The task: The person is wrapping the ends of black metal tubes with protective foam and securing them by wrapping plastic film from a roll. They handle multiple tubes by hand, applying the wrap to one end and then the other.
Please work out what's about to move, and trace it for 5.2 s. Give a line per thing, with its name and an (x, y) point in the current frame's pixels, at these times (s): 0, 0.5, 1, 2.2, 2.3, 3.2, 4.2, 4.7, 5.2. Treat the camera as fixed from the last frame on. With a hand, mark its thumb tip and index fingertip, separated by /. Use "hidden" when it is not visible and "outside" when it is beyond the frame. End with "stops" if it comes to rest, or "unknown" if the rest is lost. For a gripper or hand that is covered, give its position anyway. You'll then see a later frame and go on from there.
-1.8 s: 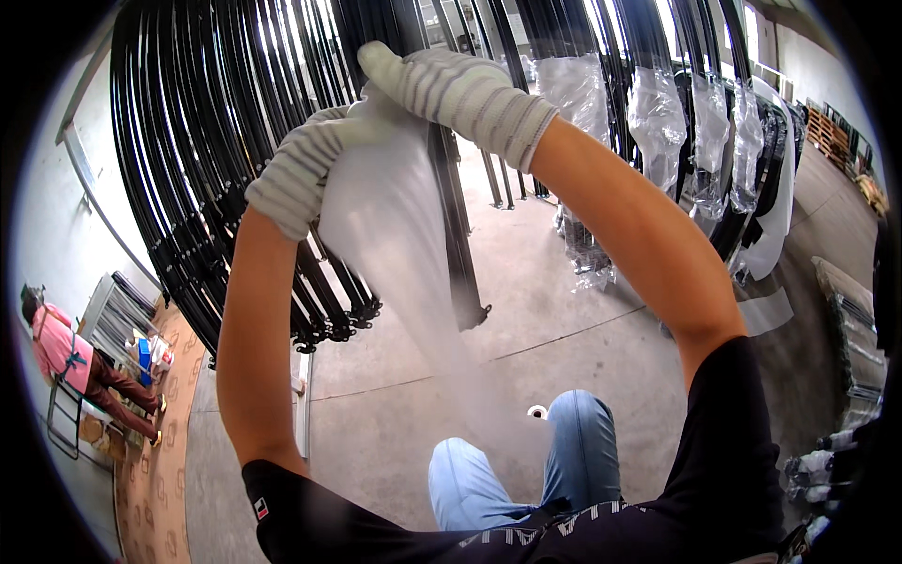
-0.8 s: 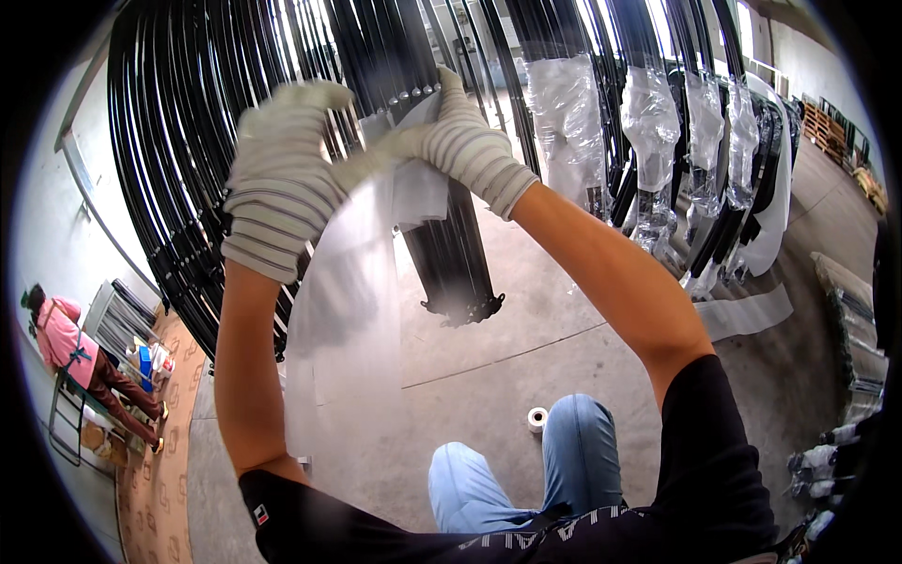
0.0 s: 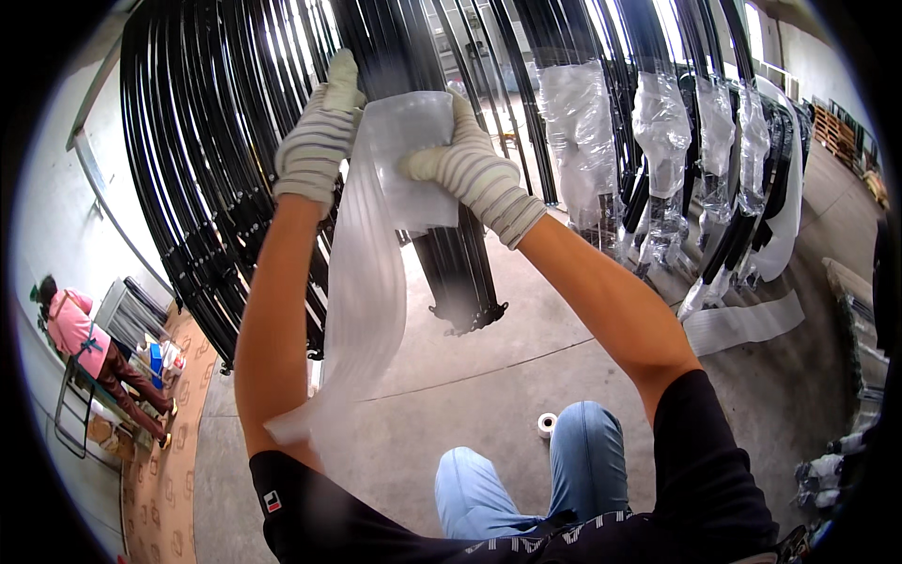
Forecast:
bundle of black metal tubes: (404, 82) (435, 87) (451, 77) (469, 54) (491, 55) (504, 60) (487, 66) (471, 67) (492, 84)
white foam strip: (388, 190) (420, 180) (451, 148) (511, 143) (547, 148) (544, 134) (586, 152) (494, 165) (508, 147)
left hand: (361, 67)/(352, 92) (378, 154)/(377, 137) (419, 121)/(422, 113) (423, 108)/(456, 94) (456, 119)/(468, 99) (523, 176)/(500, 137) (565, 218)/(488, 139) (517, 252)/(475, 207) (442, 172)/(466, 165)
right hand: (407, 167)/(445, 100) (443, 156)/(440, 134) (445, 158)/(490, 116) (600, 179)/(589, 145) (634, 193)/(625, 141) (609, 208)/(640, 139) (698, 184)/(688, 162) (397, 248)/(408, 223) (463, 195)/(485, 205)

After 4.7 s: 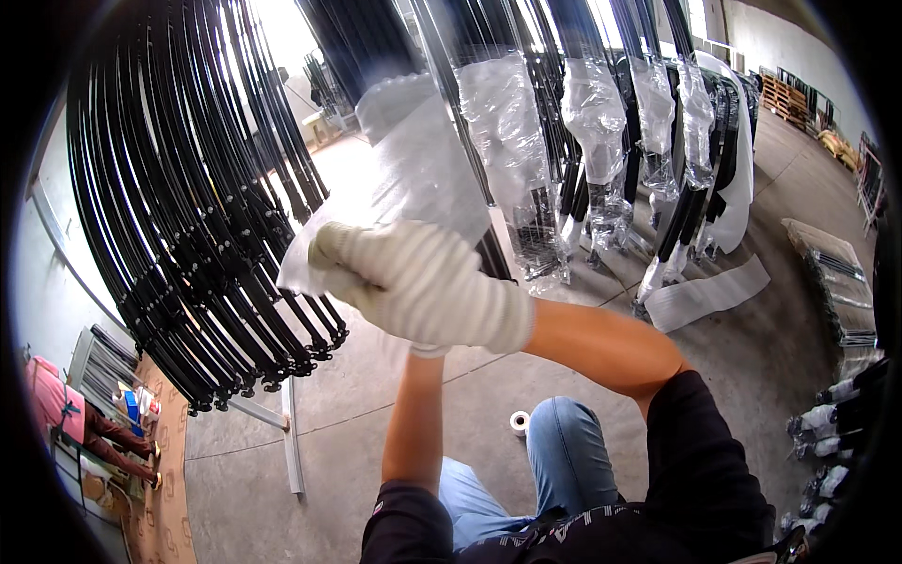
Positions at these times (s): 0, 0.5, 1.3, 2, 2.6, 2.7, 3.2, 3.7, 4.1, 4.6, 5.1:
bundle of black metal tubes: (388, 78) (410, 93) (464, 177) (471, 168) (459, 163) (456, 162) (438, 161) (420, 178) (446, 285) (426, 275) (363, 138)
white foam strip: (416, 176) (432, 155) (452, 147) (458, 156) (449, 152) (445, 144) (435, 151) (411, 163) (400, 172) (389, 180) (380, 188)
roll of clear plastic film: (520, 422) (520, 422) (520, 422) (520, 422) (520, 422) (520, 422) (520, 422) (520, 422) (520, 422) (527, 420) (553, 326)
left hand: (451, 261)/(406, 221) (367, 190)/(392, 179) (398, 161)/(408, 153) (433, 138)/(425, 124) (411, 243)/(406, 234) (410, 203)/(403, 198) (397, 158)/(383, 140) (327, 206)/(354, 193) (403, 183)/(410, 161) (365, 242)/(370, 223) (369, 205)/(345, 191)
right hand: (323, 275)/(334, 247) (391, 211)/(415, 217) (451, 202)/(492, 137) (469, 170)/(447, 179) (465, 187)/(449, 171) (464, 170)/(452, 164) (445, 197)/(450, 169) (434, 157)/(425, 174) (493, 301)/(483, 256) (520, 432)/(527, 409) (579, 343)/(570, 298)

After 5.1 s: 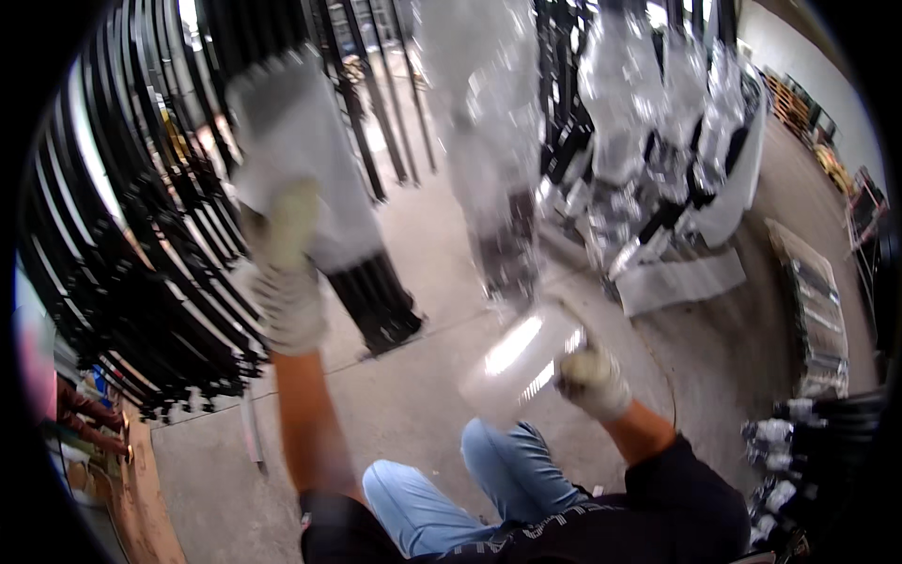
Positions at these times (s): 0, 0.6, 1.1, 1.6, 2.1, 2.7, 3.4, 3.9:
bundle of black metal tubes: (282, 92) (336, 77) (390, 48) (382, 49) (390, 41) (400, 51) outside (432, 20)
white foam strip: (303, 162) (359, 208) (414, 152) (394, 151) (408, 160) (416, 168) (364, 73) (436, 136)
roll of clear plastic film: (521, 360) (509, 274) (521, 296) (505, 258) (535, 365) (537, 435) (596, 378) (518, 359)
left hand: (284, 193)/(260, 165) (307, 219)/(269, 205) (387, 221)/(414, 237) (359, 275)/(378, 284) (359, 239)/(385, 287) (369, 240)/(394, 277) (111, 364)/(390, 184) (423, 184)/(425, 197)
right hand: (551, 381)/(544, 314) (547, 147)/(492, 165) (630, 289)/(631, 158) (574, 189)/(590, 103) (736, 183)/(595, 192) (639, 313)/(533, 341) (520, 357)/(478, 389) (500, 354)/(562, 284)

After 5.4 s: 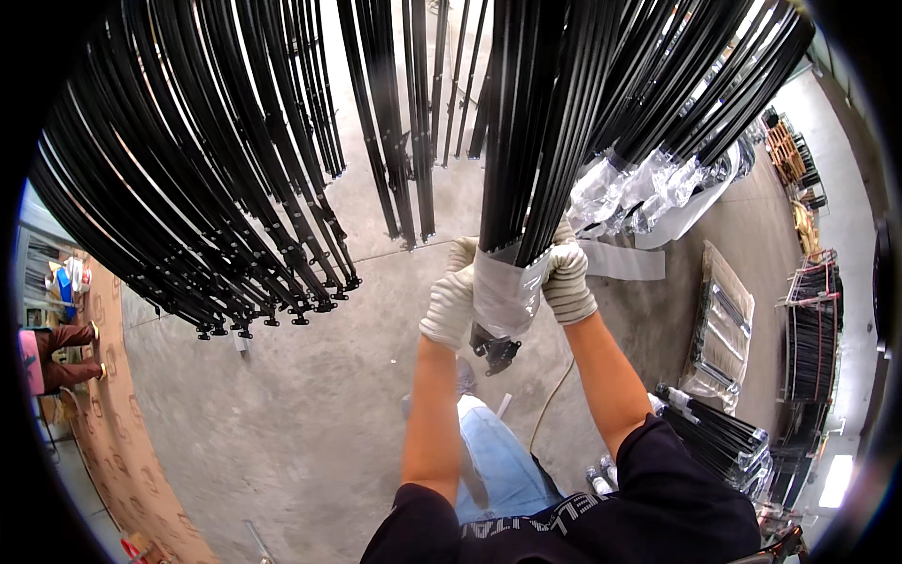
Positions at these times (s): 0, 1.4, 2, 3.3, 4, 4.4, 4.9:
bundle of black metal tubes: (528, 183) (599, 158) (592, 140) (516, 100) (484, 127) (412, 154) (441, 158)
white foam strip: (507, 292) (510, 340) (504, 293) (523, 285) (517, 340) (424, 351) (424, 351)
roll of clear plastic film: hidden (515, 252) (458, 243) (582, 302) (417, 243) (355, 222) (370, 211)
left hand: (496, 253)/(487, 243) (542, 241)/(554, 209) (450, 259)/(481, 224) (563, 219)/(527, 180) (522, 267)/(459, 192) (391, 251)/(375, 220) (395, 263)/(395, 209)
right hand: (537, 240)/(536, 215) (520, 277)/(518, 262) (516, 233)/(530, 224) (598, 325)/(554, 271) (432, 192)/(417, 168) (420, 194)/(406, 168) (429, 221)/(384, 161)

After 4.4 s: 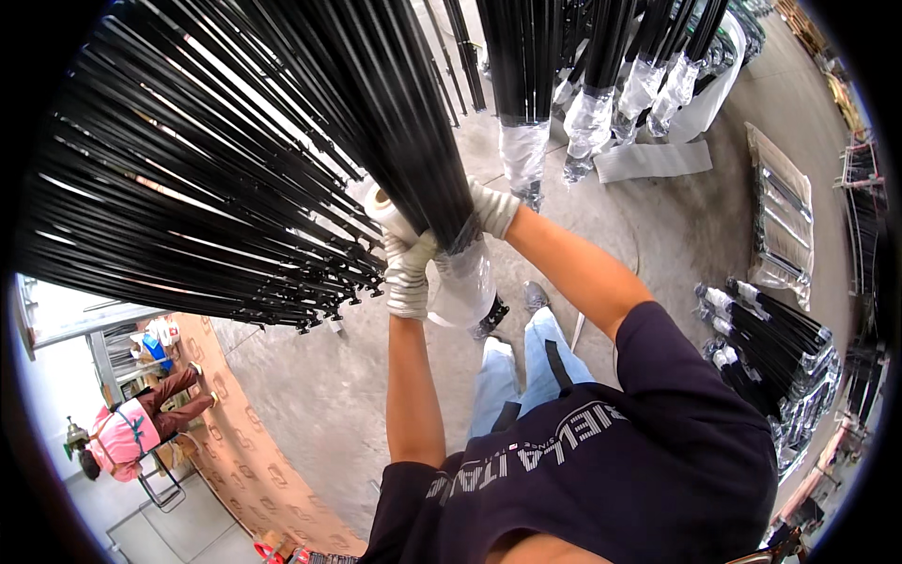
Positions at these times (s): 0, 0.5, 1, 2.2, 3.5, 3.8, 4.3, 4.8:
bundle of black metal tubes: (409, 155) (415, 176) (418, 155) (417, 190) (468, 161) (468, 161) (530, 142) (613, 155)
white foam strip: (461, 289) (461, 289) (461, 289) (461, 289) (461, 289) (461, 289) (525, 231) (542, 265)
roll of clear plastic film: (390, 211) (392, 211) (445, 287) (417, 263) (531, 282) (535, 283) (590, 247) (544, 222)
left hand: (424, 224)/(406, 204) (418, 243)/(412, 199) (466, 298)/(443, 261) (416, 274)/(375, 252) (528, 322)/(490, 273) (483, 290)/(461, 269) (515, 227)/(513, 202) (530, 261)/(533, 252)
right hand: (425, 183)/(410, 165) (420, 222)/(383, 186) (413, 197)/(386, 172) (476, 261)/(479, 233) (518, 310)/(531, 264) (526, 311)/(524, 254) (572, 272)/(580, 235) (557, 243)/(558, 208)

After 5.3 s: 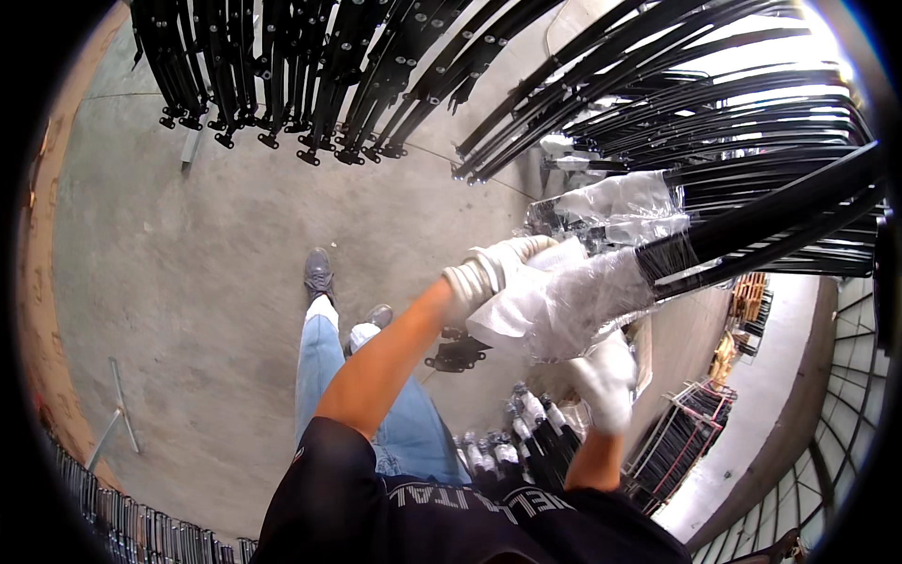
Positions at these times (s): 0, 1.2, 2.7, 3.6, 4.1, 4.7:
bundle of black metal tubes: (705, 247) (711, 217) (701, 247) (683, 240) (668, 227) (676, 226)
white foam strip: (561, 300) (568, 259) (607, 296) (595, 308) (562, 288) (574, 276)
roll of clear plastic film: (552, 257) (488, 242) (572, 373) (632, 384) (542, 234) (535, 224)
left hand: (548, 247)/(561, 244) (474, 235)/(500, 222) (550, 310)/(555, 270) (574, 314)/(603, 305) (498, 241)/(529, 232) (532, 220)/(532, 206)
right hand: (576, 334)/(571, 327) (547, 274)/(549, 246) (567, 387)/(583, 351) (618, 387)/(650, 347) (549, 248)/(549, 221) (551, 289)/(611, 270)

